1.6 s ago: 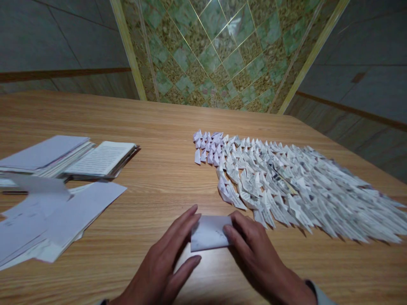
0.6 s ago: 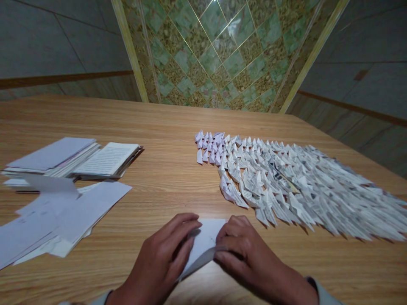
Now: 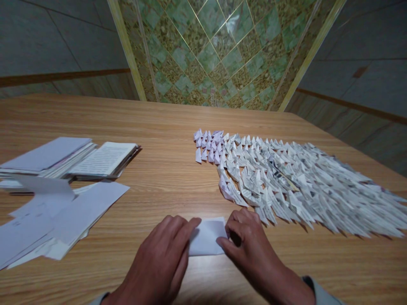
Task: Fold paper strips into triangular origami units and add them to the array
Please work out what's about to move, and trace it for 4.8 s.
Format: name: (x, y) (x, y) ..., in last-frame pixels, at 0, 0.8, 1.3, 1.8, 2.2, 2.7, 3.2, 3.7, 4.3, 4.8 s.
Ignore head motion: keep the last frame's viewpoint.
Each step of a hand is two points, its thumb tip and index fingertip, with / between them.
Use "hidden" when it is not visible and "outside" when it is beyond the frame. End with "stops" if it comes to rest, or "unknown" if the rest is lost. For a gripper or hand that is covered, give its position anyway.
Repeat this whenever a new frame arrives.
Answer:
small folded white paper: (207, 236) (208, 231) (209, 229) (211, 233) (210, 230) (214, 242) (211, 243) (215, 249) (217, 249) (218, 247)
left hand: (187, 244)/(200, 227) (195, 263)/(216, 251) (200, 279)/(218, 252) (203, 261)/(209, 261) (202, 248)/(209, 252) (208, 263)/(215, 250) (191, 268)/(208, 263) (200, 281)/(212, 272) (200, 280)/(210, 265) outside/(214, 267)
right hand: (221, 238)/(228, 243) (225, 232)/(221, 228) (229, 288)/(218, 247) (222, 250)/(221, 258) (214, 250)/(214, 245) (219, 262)/(214, 261) (220, 259)/(218, 261) (217, 243)/(218, 245) (216, 239)/(217, 236) (218, 229)/(217, 228)

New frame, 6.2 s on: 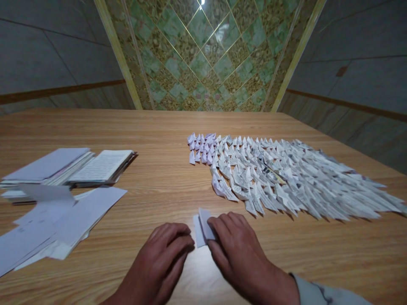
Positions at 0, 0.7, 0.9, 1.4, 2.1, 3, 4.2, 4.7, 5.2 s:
small folded white paper: (204, 229) (209, 228) (205, 226) (205, 226) (206, 225) (207, 219) (206, 230) stops
left hand: (182, 247)/(195, 247) (204, 247)/(205, 251) (201, 243)/(199, 247) (197, 236)/(193, 240) (198, 233)/(199, 238) (204, 233)/(204, 236) (198, 268)/(206, 253) (196, 264)/(207, 251) (201, 264)/(211, 250)
right hand: (212, 240)/(207, 230) (224, 230)/(211, 217) (217, 234)/(210, 237) (211, 239)/(214, 243) (213, 240)/(213, 240) (207, 234)/(212, 237) (214, 236)/(218, 237) (211, 233)/(215, 231) (211, 229)/(215, 227)

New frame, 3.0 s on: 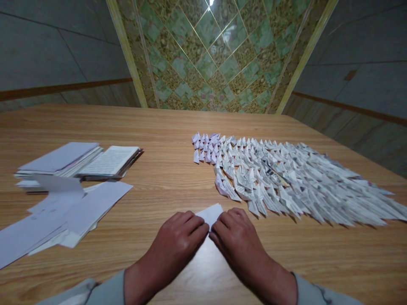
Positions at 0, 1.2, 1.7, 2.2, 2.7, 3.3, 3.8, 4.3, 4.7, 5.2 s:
small folded white paper: (210, 217) (209, 228) (208, 230) (207, 228) (204, 225) (208, 228) (210, 232) (211, 234) (209, 238) (206, 235)
left hand: (207, 231)/(206, 233) (200, 264)/(209, 250) (198, 260)/(209, 248) (204, 260)/(213, 247) (199, 259)/(205, 247) (196, 257)/(205, 248) (207, 288)/(214, 257) (210, 294)/(215, 262) outside/(215, 262) (201, 267)/(213, 261)
right hand: (209, 231)/(215, 235) (216, 234)/(220, 235) (213, 231)/(218, 229) (213, 227)/(217, 225) (209, 245)/(205, 247) (227, 232)/(223, 234) (222, 228)/(220, 228) (218, 237)/(217, 232) (216, 233)/(218, 238) (211, 240)/(214, 249)

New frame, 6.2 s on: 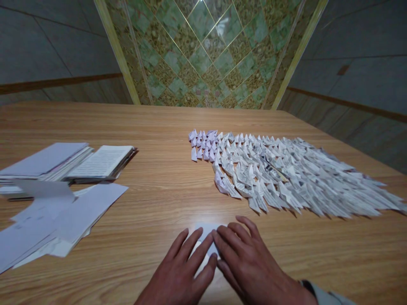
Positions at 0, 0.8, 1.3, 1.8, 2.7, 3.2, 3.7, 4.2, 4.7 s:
small folded white paper: (209, 236) (211, 239) (209, 246) (210, 242) (208, 230) (205, 231) (205, 229) stops
left hand: (210, 274)/(212, 259) (201, 233)/(205, 237) (200, 235)/(205, 236) (205, 236)/(212, 229) (197, 237)/(194, 246) (194, 235)/(190, 242) (201, 238)/(201, 241) (198, 228)/(197, 238) (204, 234)/(201, 237)
right hand: (215, 256)/(212, 240) (221, 235)/(220, 229) (218, 244)/(219, 239) (214, 230)/(216, 236) (217, 237)/(223, 244) (218, 230)/(225, 234) (211, 234)/(213, 236) (207, 229)/(215, 235) (207, 231)/(212, 238)

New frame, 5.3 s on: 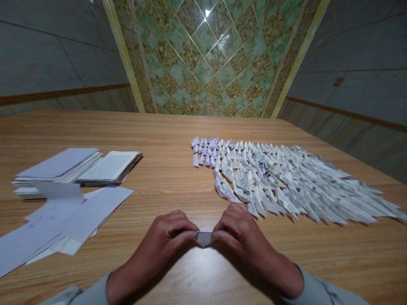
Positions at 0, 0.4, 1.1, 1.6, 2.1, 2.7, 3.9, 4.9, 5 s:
small folded white paper: (204, 239) (205, 237) (208, 236) (203, 227) (202, 239) (204, 238) (204, 236) (209, 239) (209, 238)
left hand: (198, 230)/(199, 241) (194, 229)/(196, 241) (192, 223)/(193, 232) (207, 237)/(207, 238) (205, 233)/(203, 236) (210, 244)/(200, 244) (206, 238)/(206, 229) (195, 233)/(202, 230) (197, 229)/(202, 228)
right hand: (208, 233)/(215, 240) (219, 226)/(223, 231) (217, 234)/(216, 241) (210, 239)/(209, 243) (201, 236)/(203, 242) (204, 236)/(204, 242) (210, 238)/(203, 234) (212, 222)/(215, 232) (212, 221)/(215, 231)

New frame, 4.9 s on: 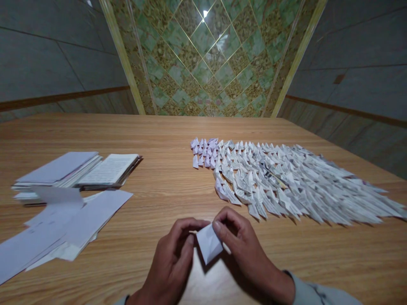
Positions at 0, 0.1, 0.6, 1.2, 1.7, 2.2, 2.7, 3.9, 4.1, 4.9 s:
small folded white paper: (209, 243) (209, 242) (210, 251) (211, 236) (207, 226) (203, 226) (200, 225) (210, 247) (211, 251) (199, 232)
left hand: (196, 237)/(202, 233) (197, 233)/(203, 231) (207, 236)/(202, 252) (209, 240)/(203, 239) (205, 232)/(197, 237) (207, 236)/(196, 231) (204, 227)/(203, 230) (211, 245)/(209, 261) (211, 248)/(210, 264) (202, 234)/(192, 219)
right hand: (212, 225)/(215, 236) (213, 225)/(215, 235) (209, 229)/(214, 241) (214, 217)/(217, 227) (206, 233)/(209, 221) (208, 229)/(210, 215) (208, 229)/(215, 236) (204, 234)/(209, 243) (203, 233)/(208, 245) (206, 249)/(206, 245)

